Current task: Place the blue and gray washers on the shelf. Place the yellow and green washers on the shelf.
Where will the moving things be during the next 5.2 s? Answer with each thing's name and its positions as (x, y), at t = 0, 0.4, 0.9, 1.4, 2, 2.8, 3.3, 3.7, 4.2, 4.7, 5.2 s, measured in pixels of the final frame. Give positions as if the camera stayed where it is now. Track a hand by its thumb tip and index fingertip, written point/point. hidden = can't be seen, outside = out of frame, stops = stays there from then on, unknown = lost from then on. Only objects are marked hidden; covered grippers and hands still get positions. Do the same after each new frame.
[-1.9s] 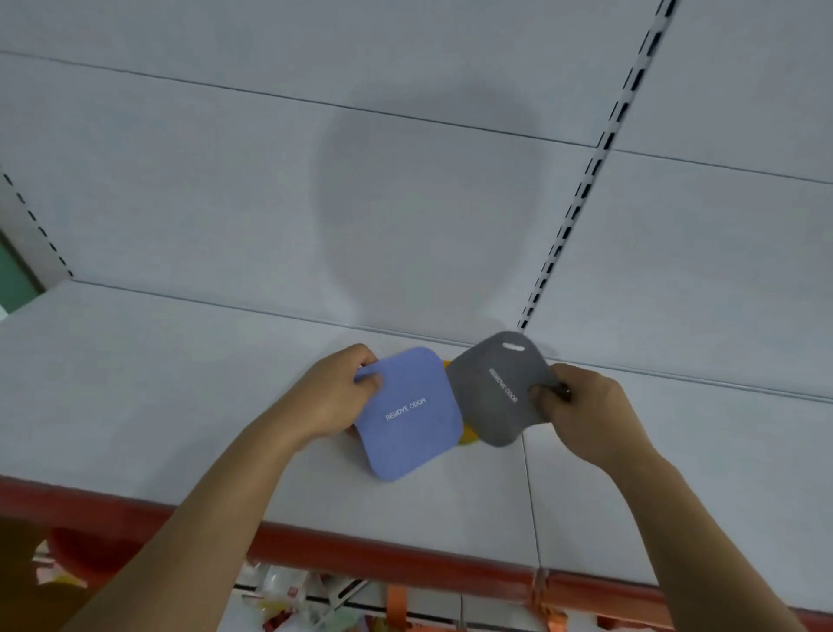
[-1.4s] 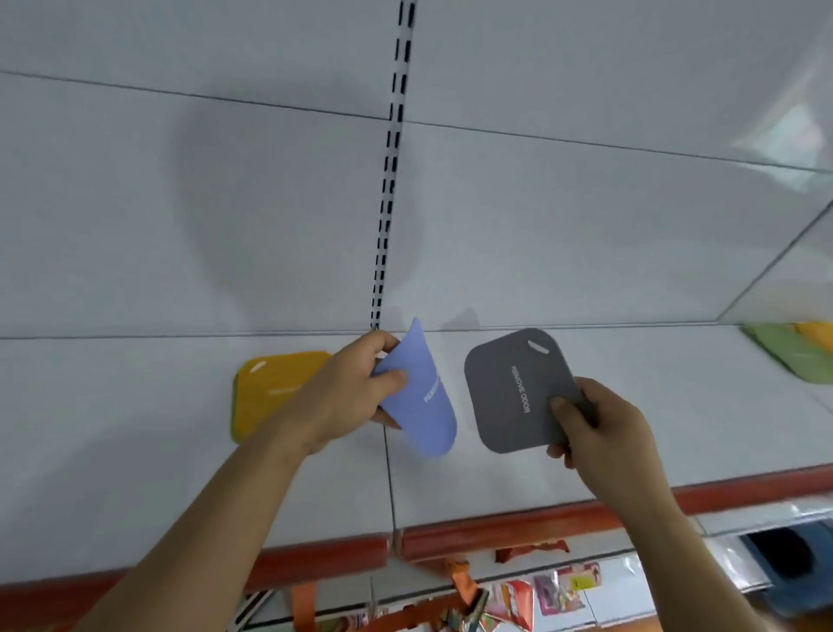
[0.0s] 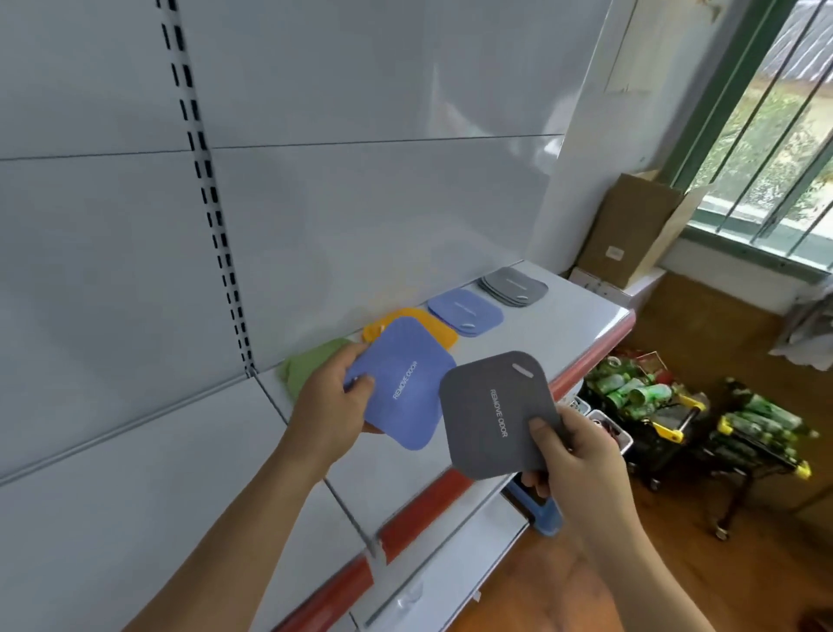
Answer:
blue square washer: (404, 382) (450, 345) (463, 312) (451, 315) (469, 304) stops
gray square washer: (500, 414) (548, 356) (573, 318) (558, 280) (510, 287) (520, 285) stops
left hand: (369, 373)/(376, 344) (426, 342)/(441, 313) (461, 318)/(459, 297) (458, 304)/(439, 302) (508, 313)/(477, 306) (456, 485)/(409, 476) outside unknown
right hand: (539, 424)/(523, 418) (574, 362)/(566, 361) (590, 323)/(585, 326) (573, 282)/(568, 281) (523, 289)/(517, 280) (482, 438)/(455, 408) outside unknown

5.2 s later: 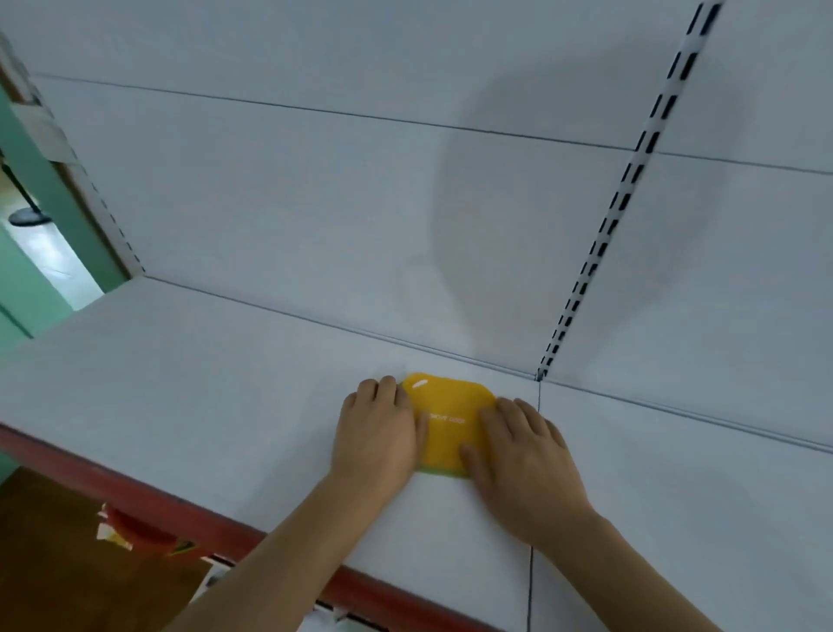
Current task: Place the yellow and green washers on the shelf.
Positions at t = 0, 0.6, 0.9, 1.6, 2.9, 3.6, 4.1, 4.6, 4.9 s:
yellow square washer: (446, 421) (356, 376) (340, 394) (408, 426) outside outside outside outside outside
green square washer: (442, 473) (443, 427) (444, 426) (519, 429) hidden outside outside outside outside
left hand: (419, 421)/(392, 418) (331, 352)/(339, 343) (310, 380)/(322, 357) (403, 375)/(403, 383) outside outside outside outside outside
right hand: (470, 451)/(489, 428) (489, 450)/(497, 428) (433, 434)/(467, 379) (572, 440)/(552, 439) unknown

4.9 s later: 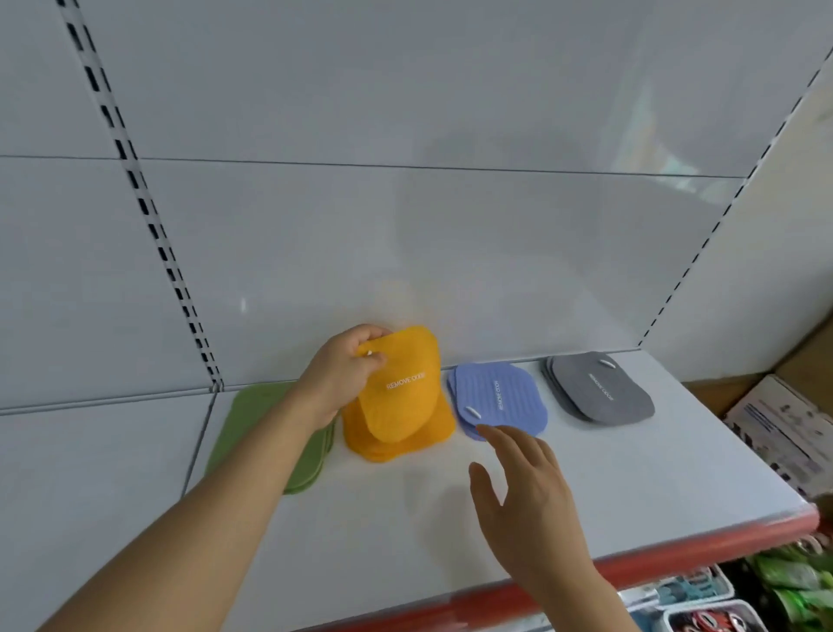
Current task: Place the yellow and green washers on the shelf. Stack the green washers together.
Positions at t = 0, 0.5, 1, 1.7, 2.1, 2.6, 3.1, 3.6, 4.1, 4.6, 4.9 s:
green square washer: (267, 433) (267, 433) (294, 436) (274, 436) (271, 438) (211, 446) (169, 454) (166, 430) (185, 454) (187, 449) (197, 457)
green square washer: (300, 432) (300, 432) (300, 432) (300, 432) (300, 432) (300, 432) (292, 438) (305, 437) (244, 465) (240, 448) (236, 470)
left hand: (382, 357)/(393, 339) (382, 371)/(398, 351) (301, 400)/(291, 382) (256, 454)/(234, 434) (228, 461)/(229, 426) (217, 413)/(204, 434) (147, 437)/(167, 409) (143, 412)/(167, 390) (213, 438)/(232, 419) (183, 421)/(225, 407) (207, 446)/(222, 421)
right hand: (474, 476)/(479, 434) (486, 438)/(489, 408) (418, 438)/(423, 406) (315, 470)/(335, 432) (318, 423)/(322, 404) (325, 386)/(317, 367) (301, 457)/(335, 433) (305, 411)/(295, 411) (229, 439)/(218, 385) (268, 405)/(243, 384) (258, 432)/(241, 404)

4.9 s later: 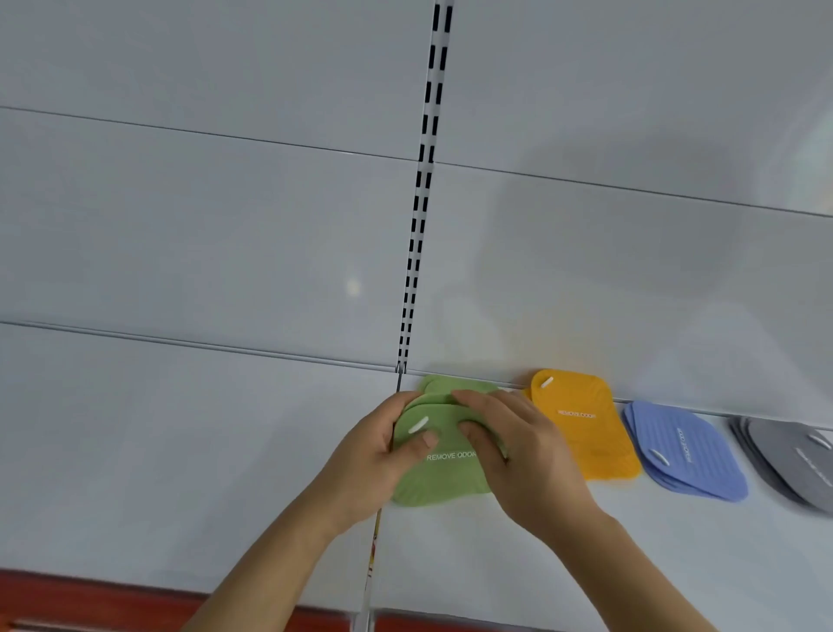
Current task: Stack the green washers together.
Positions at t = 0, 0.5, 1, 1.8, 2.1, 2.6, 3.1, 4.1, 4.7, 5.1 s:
green square washer: (436, 437) (437, 437) (387, 421) (397, 407) (434, 423) (442, 427) (440, 437) (375, 421) (364, 406) (418, 436)
green square washer: (446, 455) (441, 448) (396, 428) hidden hidden hidden hidden hidden hidden hidden
green square washer: (456, 384) (456, 384) (469, 424) (453, 442) (440, 453) (445, 451) (440, 455) (381, 430) (371, 413) hidden
green square washer: hidden hidden hidden hidden (460, 393) (460, 393) (460, 393) (465, 418) (513, 413) (453, 478)
left hand: (434, 427)/(443, 407) (414, 433)/(416, 423) (374, 403)/(382, 397) (402, 398)/(426, 385) (398, 414)/(429, 413) (422, 428)/(429, 418) (415, 437)/(427, 416) (350, 415)/(361, 389) (342, 400)/(353, 375) (418, 432)/(441, 421)
right hand: (470, 424)/(459, 395) (486, 439)/(472, 409) (487, 445)/(514, 451) (496, 411)/(478, 397) (463, 428)/(468, 425) (461, 437)/(467, 404) (475, 446)/(476, 434) (476, 452)/(512, 443) (537, 385)/(527, 374) (456, 438)/(433, 419)

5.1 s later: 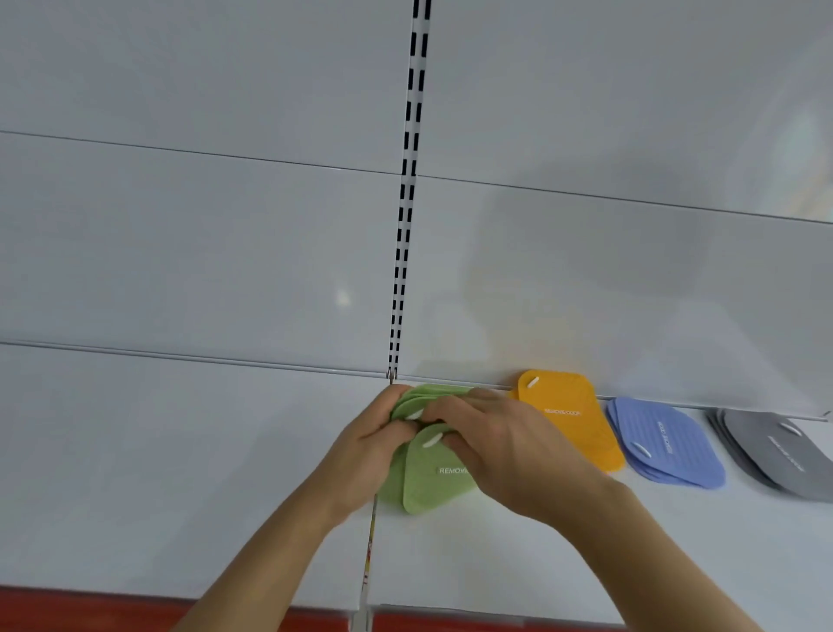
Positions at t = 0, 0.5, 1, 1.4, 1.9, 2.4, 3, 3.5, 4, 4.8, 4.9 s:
green square washer: (410, 437) (405, 438) (424, 437) (371, 428) (351, 428) (349, 425) (439, 407) (465, 431) (460, 432) (470, 427) (470, 424)
green square washer: (442, 469) (420, 466) (428, 444) (373, 435) (348, 435) (347, 432) hidden hidden hidden hidden hidden
green square washer: (448, 422) (448, 422) (448, 422) (457, 423) (454, 423) (454, 419) (463, 432) (469, 444) (461, 443) (470, 436) (470, 434)
left hand: (409, 432)/(432, 421) (390, 430)/(419, 425) (397, 429)/(404, 414) (344, 417)/(352, 401) (326, 414)/(335, 403) (326, 405)/(332, 395) (419, 392)/(430, 383) (445, 435)/(446, 403) (424, 447)/(432, 415) (436, 439)/(443, 406) (437, 437)/(441, 403)
right hand: (446, 436)/(424, 419) (418, 445)/(431, 434) (465, 414)/(461, 389) (445, 439)/(463, 399) (443, 443)/(458, 403) (454, 422)/(462, 390) (473, 415)/(486, 407) (478, 430)/(508, 392) (478, 459)/(489, 434) (483, 441)/(494, 417) (482, 441)/(494, 415)

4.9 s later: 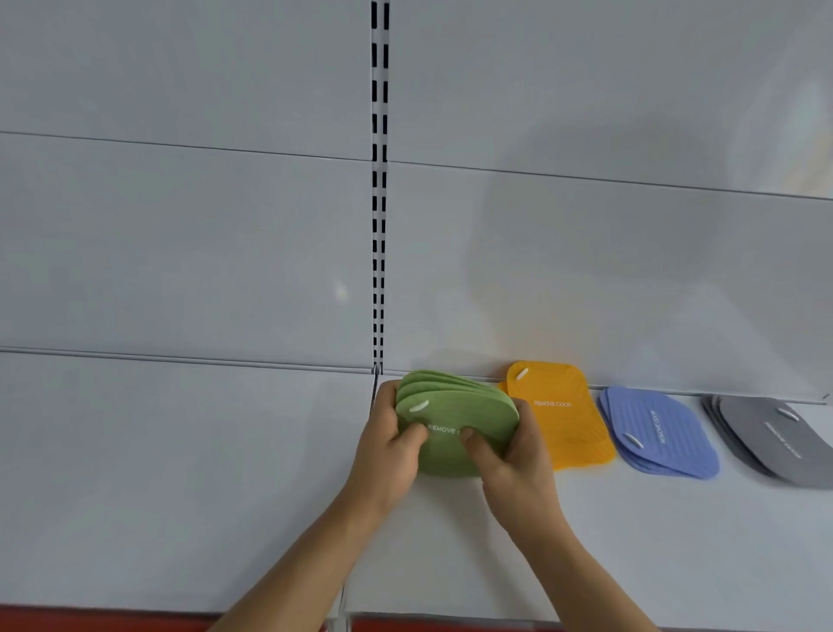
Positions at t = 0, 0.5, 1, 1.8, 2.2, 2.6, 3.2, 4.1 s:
green square washer: (454, 421) (456, 420) (461, 416) (456, 410) (438, 401) stops
green square washer: (454, 431) (458, 429) (461, 427) (455, 416) (437, 401) stops
left hand: (421, 435)/(425, 400) (424, 426)/(431, 407) (423, 421)/(432, 404) (415, 413)/(429, 401) (395, 396)/(395, 403) (393, 393)/(389, 381) (430, 450)/(395, 405) (413, 448)/(394, 433)
right hand: (467, 437)/(478, 411) (475, 434)/(483, 417) (482, 437)/(484, 409) (475, 427)/(480, 400) (464, 400)/(472, 383) (456, 400)/(472, 374) (449, 457)/(472, 420) (459, 449)/(474, 428)

